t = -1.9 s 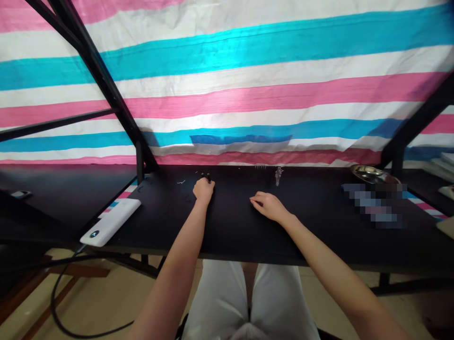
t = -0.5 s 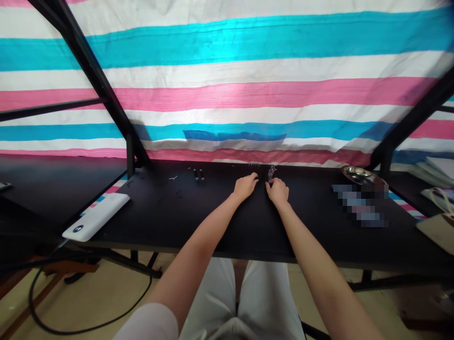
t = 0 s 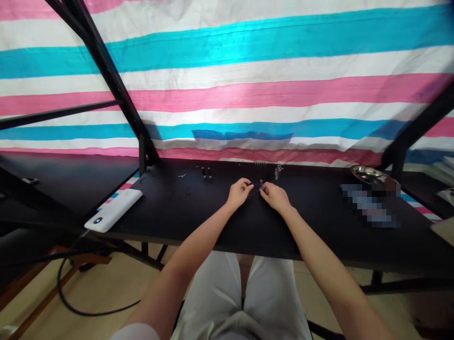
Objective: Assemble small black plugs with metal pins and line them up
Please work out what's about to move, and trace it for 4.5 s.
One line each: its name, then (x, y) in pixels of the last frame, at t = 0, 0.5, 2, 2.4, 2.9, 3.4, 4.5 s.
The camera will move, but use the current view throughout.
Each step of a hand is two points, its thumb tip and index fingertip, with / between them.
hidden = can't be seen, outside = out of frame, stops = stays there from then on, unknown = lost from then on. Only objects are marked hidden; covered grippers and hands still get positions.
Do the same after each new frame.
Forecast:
small black plug: (261, 184) (261, 185) (263, 188) (263, 188) (259, 188) (244, 178) (216, 172)
left hand: (252, 186)/(250, 185) (254, 184)/(250, 185) (255, 187)/(254, 185) (256, 189)/(255, 186) (258, 189)/(257, 186) (246, 183)/(245, 184) (218, 176)/(215, 178)
right hand: (263, 190)/(264, 191) (264, 192)/(265, 192) (264, 193)/(264, 193) (263, 192)/(264, 192) (260, 191)/(262, 192) (255, 193)/(254, 189) (257, 194)/(255, 195)

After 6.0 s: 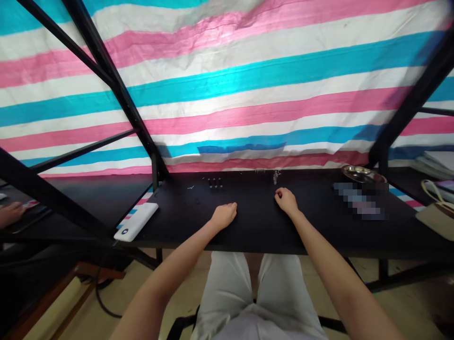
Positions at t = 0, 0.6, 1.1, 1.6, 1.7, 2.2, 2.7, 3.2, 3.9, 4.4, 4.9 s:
small black plug: (275, 181) (275, 181) (275, 183) (275, 182) (276, 181) (263, 186) (259, 188) (257, 191) (250, 194) (243, 186) (234, 184)
thin metal pin: hidden hidden hidden (266, 178) (265, 178) (251, 185) (252, 187) (250, 191) hidden hidden hidden
left hand: (236, 210)/(234, 211) (251, 213)/(251, 213) (261, 194)/(263, 185) (265, 184)/(266, 180) (265, 184)/(264, 182) (248, 186)/(246, 186) (249, 188)/(248, 188) (248, 192)/(247, 191) (248, 195)/(247, 193) (225, 186)/(224, 187) (211, 186)/(212, 188)
right hand: (277, 194)/(276, 194) (279, 194)/(278, 193) (275, 186)/(278, 185) (274, 183)/(276, 183) (275, 183)/(276, 183) (267, 190)/(267, 191) (262, 191)/(263, 192) (261, 192)/(261, 194) (252, 195)/(254, 197) (244, 191)/(245, 192) (234, 189)/(235, 190)

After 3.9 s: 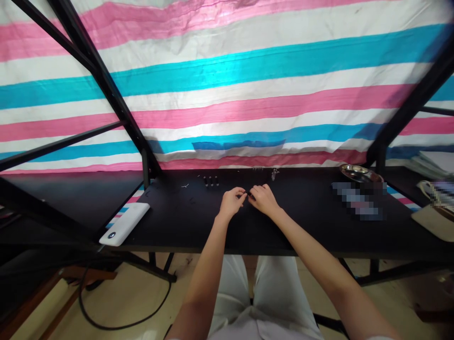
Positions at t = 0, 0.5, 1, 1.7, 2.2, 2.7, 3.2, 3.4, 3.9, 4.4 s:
small black plug: (248, 194) (241, 185) (231, 183) (222, 181) stops
small black plug: hidden hidden hidden hidden (273, 178) (273, 178) (274, 177) (273, 176) (264, 178) (253, 186)
thin metal pin: hidden hidden hidden hidden hidden hidden hidden (269, 171) (254, 177) (247, 185)
left hand: (247, 195)/(245, 193) (222, 185)/(221, 186) (207, 185)/(208, 187) (209, 187)/(208, 187) (212, 188)/(212, 188) (237, 198)/(239, 195) (263, 184)/(266, 172) (266, 180)/(270, 171) (252, 178)/(251, 177) (244, 185)/(242, 185)
right hand: (250, 195)/(252, 196) (242, 190)/(243, 191) (231, 188)/(232, 188) (223, 185)/(224, 185) (235, 190)/(234, 190) (270, 189)/(271, 189) (271, 180)/(275, 180) (271, 180)/(275, 180) (267, 181)/(268, 182) (257, 187)/(257, 188)

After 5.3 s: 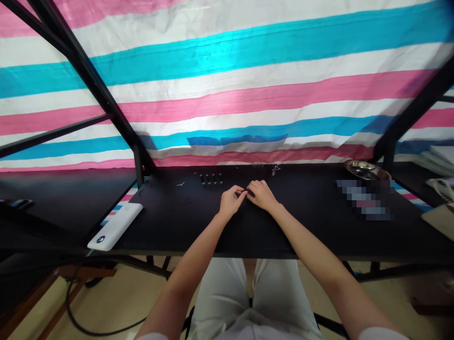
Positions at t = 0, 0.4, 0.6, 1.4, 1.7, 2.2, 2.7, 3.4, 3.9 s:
small black plug: (247, 191) (245, 187) (243, 183) (227, 177) stops
left hand: (246, 193)/(243, 192) (239, 186)/(236, 182) (225, 180)/(225, 182) (221, 183)/(222, 185) (221, 183)/(223, 185) (222, 183)/(223, 184) (222, 184)/(223, 184) (224, 183)/(225, 184) (225, 183)/(226, 184)
right hand: (248, 193)/(248, 192) (245, 192)/(246, 192) (243, 190)/(245, 189) (226, 183)/(227, 183) (226, 183)/(227, 182) (226, 184)/(227, 182) (230, 186)/(230, 180) (262, 180)/(265, 180) (266, 173)/(274, 173)

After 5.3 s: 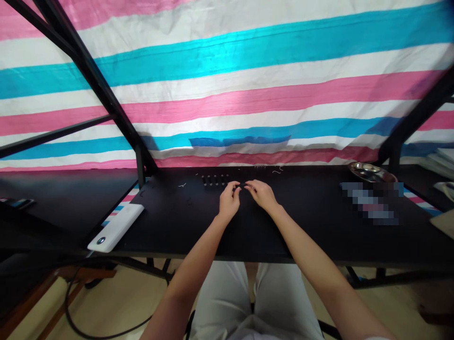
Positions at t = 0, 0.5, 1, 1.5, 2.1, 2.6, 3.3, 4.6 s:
small black plug: (243, 186) (244, 187) (244, 187) (247, 187) (243, 186) (247, 181) (235, 179) (234, 179)
left hand: (241, 190)/(240, 185) (242, 191)/(242, 186) (243, 192)/(241, 186) (245, 193)/(244, 189) (242, 190)/(241, 185) (246, 193)/(247, 194) (246, 194)/(248, 195) (243, 197)/(240, 187)
right hand: (246, 187)/(245, 185) (250, 187)/(248, 189) (250, 187)/(246, 186) (251, 185)/(245, 176) (246, 189)/(241, 183) (246, 184)/(247, 183) (233, 183)/(237, 184) (266, 185)/(265, 180)

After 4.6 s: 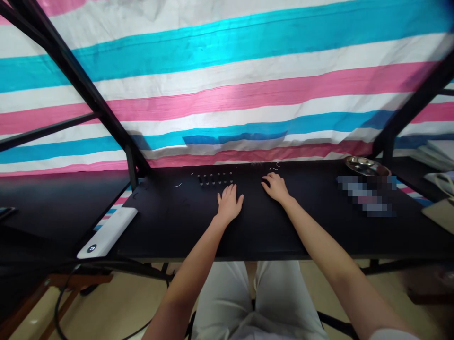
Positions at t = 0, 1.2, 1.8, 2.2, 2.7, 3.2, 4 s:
small black plug: (231, 177) (231, 177) (231, 177) (231, 177) (231, 177) (232, 179) (240, 185)
right hand: (264, 182)/(263, 177) (309, 186)/(313, 179) (310, 186)/(313, 180) (309, 186)/(309, 178) (241, 184)/(242, 175) (232, 183)/(233, 182) (246, 184)/(243, 184)

